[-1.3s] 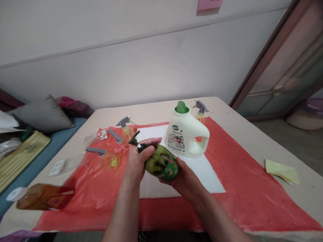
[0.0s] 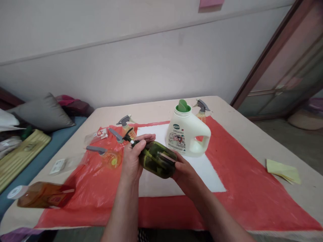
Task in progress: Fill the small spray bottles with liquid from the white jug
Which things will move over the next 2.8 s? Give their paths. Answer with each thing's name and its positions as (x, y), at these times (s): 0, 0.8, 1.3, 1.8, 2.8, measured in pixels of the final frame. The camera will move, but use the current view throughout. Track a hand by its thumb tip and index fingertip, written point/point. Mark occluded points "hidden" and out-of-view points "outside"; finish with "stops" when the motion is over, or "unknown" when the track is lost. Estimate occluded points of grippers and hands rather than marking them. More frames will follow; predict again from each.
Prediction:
black pump head with white tube: (132, 141) (131, 142) (123, 143) (84, 152) (98, 148)
left hand: (145, 139)/(149, 135) (146, 139)/(148, 135) (125, 133)/(134, 132) (74, 142)/(88, 142) (96, 136)/(103, 137)
right hand: (173, 161)/(164, 150) (176, 162)/(168, 149) (170, 174)/(165, 152) (162, 173)/(165, 153) (158, 170)/(165, 157)

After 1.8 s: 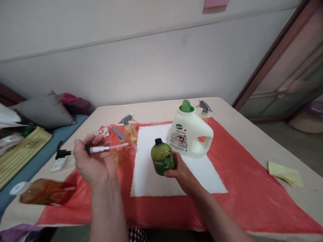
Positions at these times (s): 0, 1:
small green bottle: (163, 158) (156, 164)
black pump head with white tube: (88, 150) (102, 146)
left hand: (79, 139)/(92, 140) (100, 134)/(106, 135)

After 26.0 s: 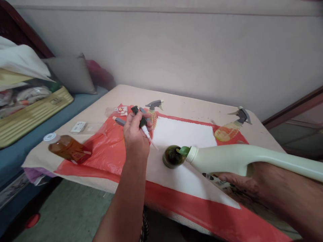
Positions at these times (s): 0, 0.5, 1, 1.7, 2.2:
black pump head with white tube: (143, 125) (143, 124) (150, 125) (177, 128) (181, 140)
white jug with green spout: hidden hidden (214, 133) (206, 133) (206, 133)
left hand: (141, 110)/(142, 115) (142, 111)/(142, 114) (149, 112)/(150, 117) (182, 125)/(183, 126) (188, 145)/(186, 143)

